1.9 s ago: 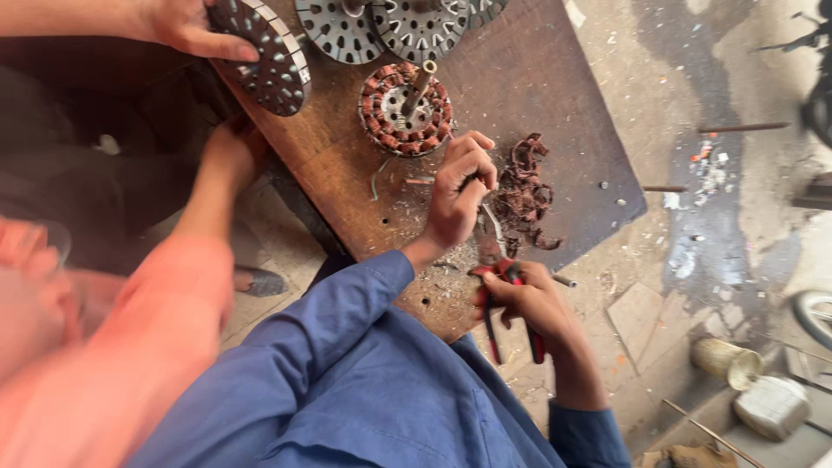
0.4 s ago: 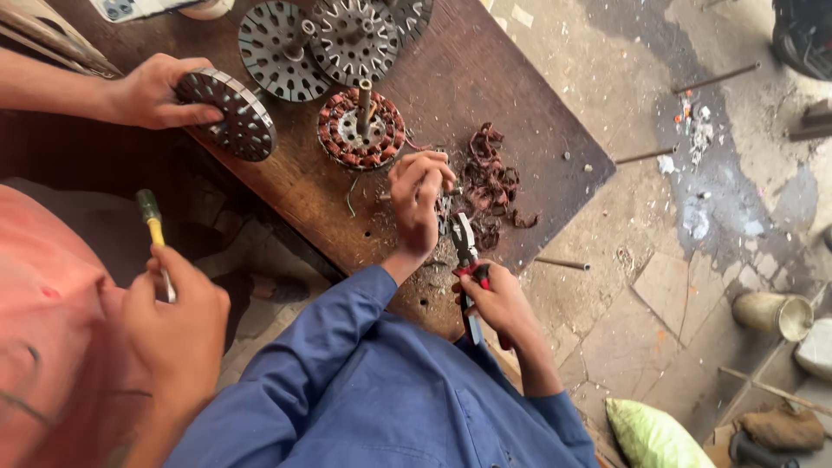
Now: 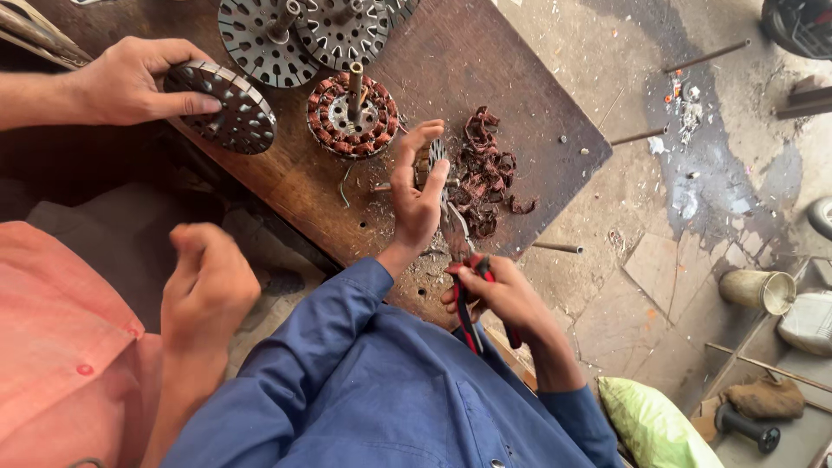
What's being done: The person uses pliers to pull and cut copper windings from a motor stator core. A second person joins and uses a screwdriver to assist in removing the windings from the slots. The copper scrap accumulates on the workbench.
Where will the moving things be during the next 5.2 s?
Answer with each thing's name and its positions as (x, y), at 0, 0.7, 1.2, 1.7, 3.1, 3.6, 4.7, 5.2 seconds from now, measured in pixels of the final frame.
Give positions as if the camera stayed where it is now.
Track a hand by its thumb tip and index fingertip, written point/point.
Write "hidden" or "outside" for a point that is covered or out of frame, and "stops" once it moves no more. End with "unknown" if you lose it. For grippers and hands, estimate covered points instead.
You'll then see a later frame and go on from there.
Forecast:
red and black pliers: (471, 270) (468, 269) (460, 255) (446, 265) (480, 248) (478, 250) (485, 247) (498, 250)
slotted steel stator core with shaft: (433, 172) (431, 178) (428, 175) (435, 170) (434, 156) (433, 152) (438, 151) (442, 152)
left hand: (441, 164)/(442, 135) (437, 175)/(437, 173) (434, 173)/(432, 173) (433, 166)/(434, 167) (439, 155)/(432, 125) (440, 160)/(432, 119) (448, 147)/(444, 116) (448, 150)/(446, 120)
right hand: (463, 271)/(451, 274) (452, 272)/(444, 280) (449, 258)/(458, 258) (457, 251)/(428, 260) (473, 257)/(467, 255) (468, 256)/(462, 252) (476, 245)/(467, 243) (485, 248)/(478, 244)

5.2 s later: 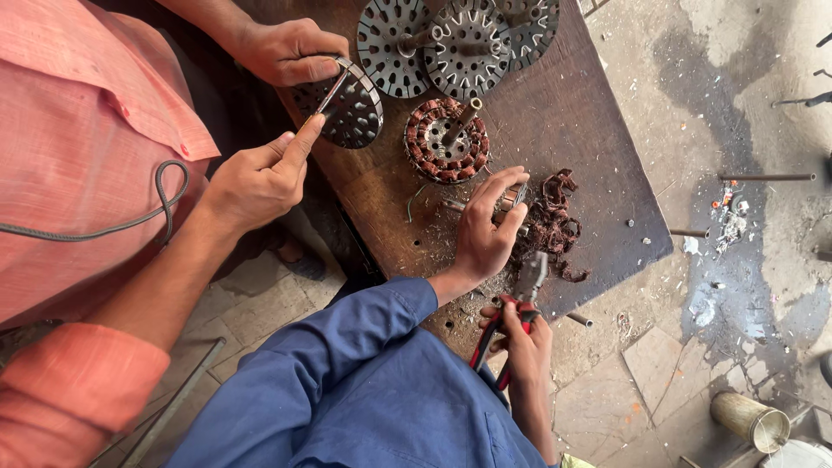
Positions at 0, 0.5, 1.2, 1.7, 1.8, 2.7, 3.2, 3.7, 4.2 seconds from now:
red and black pliers: (521, 309) (515, 302) (491, 309) (499, 316) (496, 315) (507, 298) (515, 300) (507, 302) (501, 297)
slotted steel stator core with shaft: (510, 204) (507, 203) (502, 211) (497, 218) (496, 221) (506, 202) (511, 208) (503, 209) (504, 199)
left hand: (517, 205)/(522, 176) (514, 204)/(519, 176) (507, 213)/(529, 187) (500, 218)/(516, 206) (502, 219)/(514, 208) (513, 213)/(520, 206) stops
right hand: (511, 304)/(502, 297) (503, 299)/(494, 292) (484, 313)/(473, 306) (498, 316)/(473, 311) (497, 315)/(472, 312) (497, 306)/(497, 300) (505, 307)/(504, 299) (492, 306)/(486, 300) (487, 309)/(481, 309)

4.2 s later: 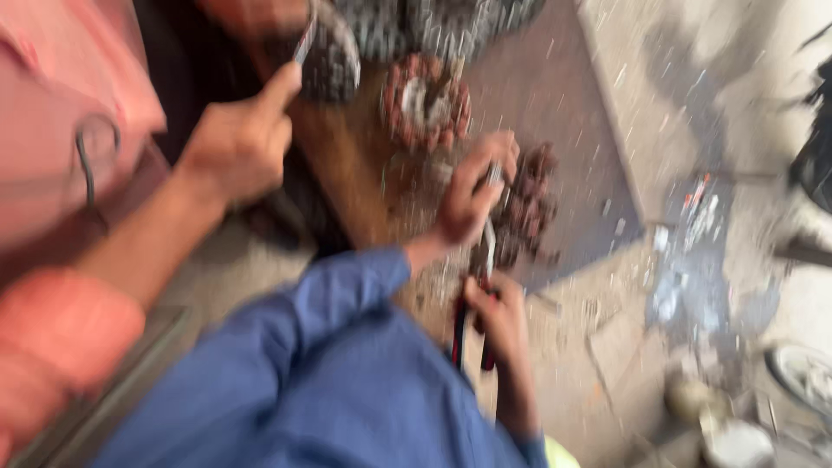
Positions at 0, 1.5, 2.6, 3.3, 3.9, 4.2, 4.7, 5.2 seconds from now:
red and black pliers: (481, 283) (479, 292) (489, 298) (470, 298) (497, 293) (479, 288) (504, 291) (479, 294)
slotted steel stator core with shaft: (489, 179) (487, 199) (484, 196) (490, 195) (492, 194) (484, 190) (488, 202) (485, 202)
left hand: (497, 198)/(505, 188) (484, 169)/(506, 188) (492, 197)/(501, 189) (499, 202)/(502, 192) (499, 196)/(501, 189) (497, 192)/(494, 189) (495, 203)/(494, 194) (494, 178)/(498, 183)
right hand: (465, 294)/(459, 294) (470, 290)/(461, 284) (482, 296)/(468, 295) (476, 292)/(448, 284) (496, 289)/(480, 291) (501, 279)/(473, 276) (496, 277)/(488, 272) (474, 289)/(466, 283)

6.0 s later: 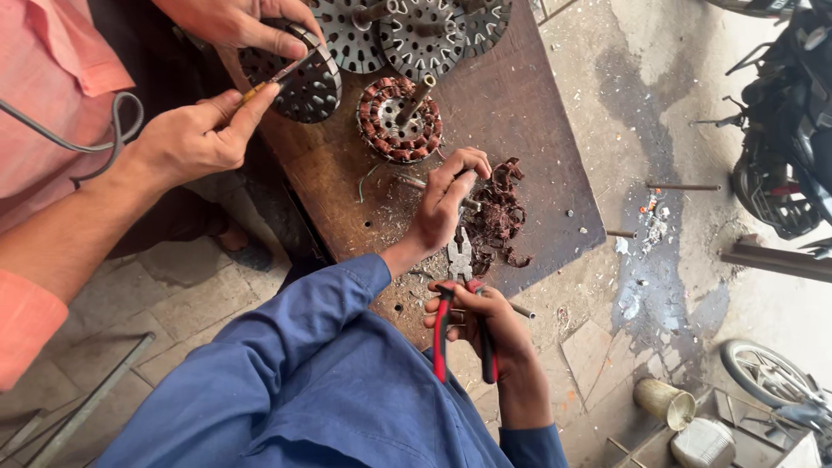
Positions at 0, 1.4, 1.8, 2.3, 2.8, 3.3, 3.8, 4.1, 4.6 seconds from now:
red and black pliers: (463, 286) (459, 275) (448, 276) (434, 279) (457, 274) (459, 269) (462, 280) (455, 277) (455, 277)
left hand: (468, 175)/(481, 177) (464, 171)/(474, 171) (468, 181)/(471, 180) (466, 184)/(476, 180) (464, 184)/(474, 187) (469, 153)/(488, 157) (454, 151)/(480, 157) (458, 168)/(485, 171) (462, 172)/(475, 139)
right hand: (457, 285)/(435, 285) (448, 275)/(456, 287) (453, 266)/(429, 267) (455, 266)/(432, 260) (475, 265)/(453, 254) (459, 265)/(444, 258) (458, 284)/(439, 276) (451, 275)/(428, 272) (450, 274)/(436, 271)

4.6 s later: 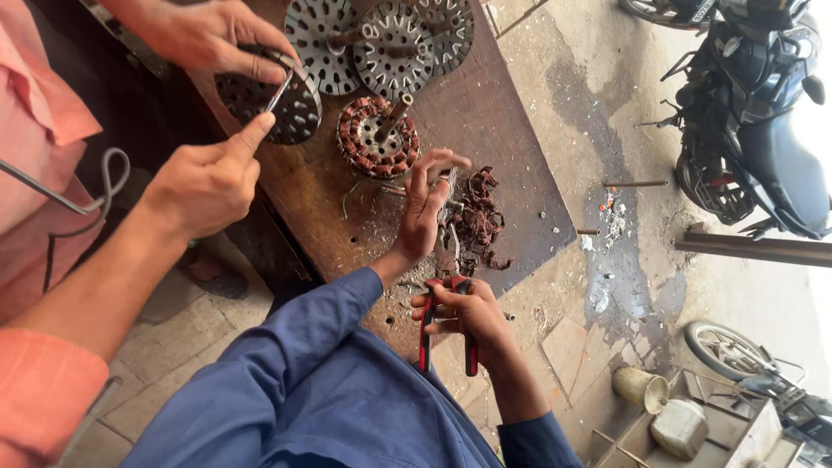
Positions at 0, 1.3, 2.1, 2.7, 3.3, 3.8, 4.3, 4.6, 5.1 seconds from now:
red and black pliers: (449, 286) (457, 285) (427, 287) (430, 288) (443, 284) (445, 296) (438, 305) (438, 297) (441, 298)
slotted steel stator core with shaft: (441, 198) (448, 200) (451, 204) (451, 204) (451, 204) (451, 204) (451, 204) (458, 199) (442, 190)
left hand: (444, 185)/(452, 153) (448, 199)/(433, 149) (437, 164)/(436, 145) (441, 175)/(443, 165) (434, 180)/(436, 169) (474, 124)/(466, 122) (470, 197)/(452, 116) (459, 236)/(457, 141) (438, 170)/(435, 154)
right hand: (443, 284)/(429, 282) (464, 281)/(440, 275) (428, 288)/(410, 283) (433, 283)/(410, 276) (432, 297)/(425, 272) (433, 303)/(433, 286) (428, 304)/(426, 288) stops

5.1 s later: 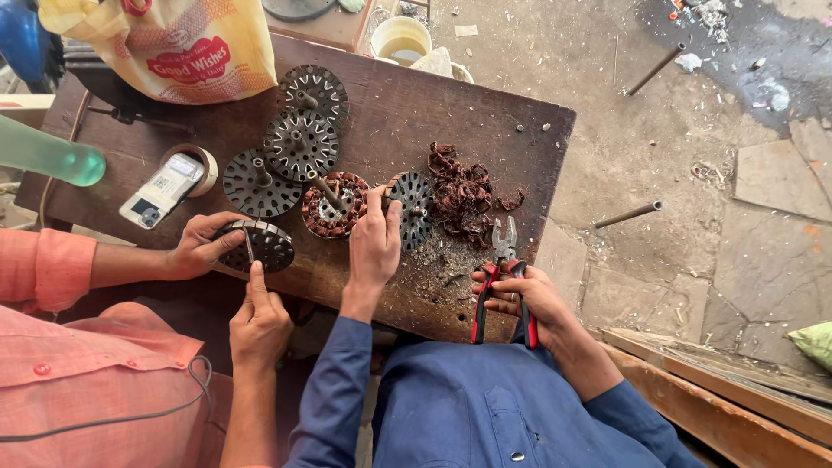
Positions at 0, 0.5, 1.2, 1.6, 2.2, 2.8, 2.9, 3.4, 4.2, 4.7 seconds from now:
red and black pliers: (504, 269) (516, 274) (537, 282) (531, 280) (537, 263) (555, 259) (559, 269) (527, 215) (449, 213) (486, 242)
slotted steel stator core with shaft: (410, 211) (416, 212) (407, 111) (401, 115) stops
copper-wound stator with shaft: (335, 205) (335, 205) (335, 205) (335, 205) (335, 205) (347, 217) (363, 213) (429, 201) (426, 215) (414, 219)
left hand: (394, 203)/(390, 192) (396, 188)/(398, 176) (419, 151)/(418, 140) (384, 175)/(387, 205) (373, 333)/(371, 322) (345, 199)/(350, 200) (344, 195)/(358, 191) (391, 225)/(418, 211) (375, 359)/(385, 368) (364, 204)/(371, 189)
right hand: (498, 285)/(487, 270) (508, 288)/(501, 273) (531, 289)/(524, 274) (524, 289)/(517, 274) (536, 264)/(521, 257) (552, 260)/(533, 255) (553, 258)/(534, 255) (502, 234)/(510, 210) (436, 249)/(442, 208) (488, 283)/(479, 246)

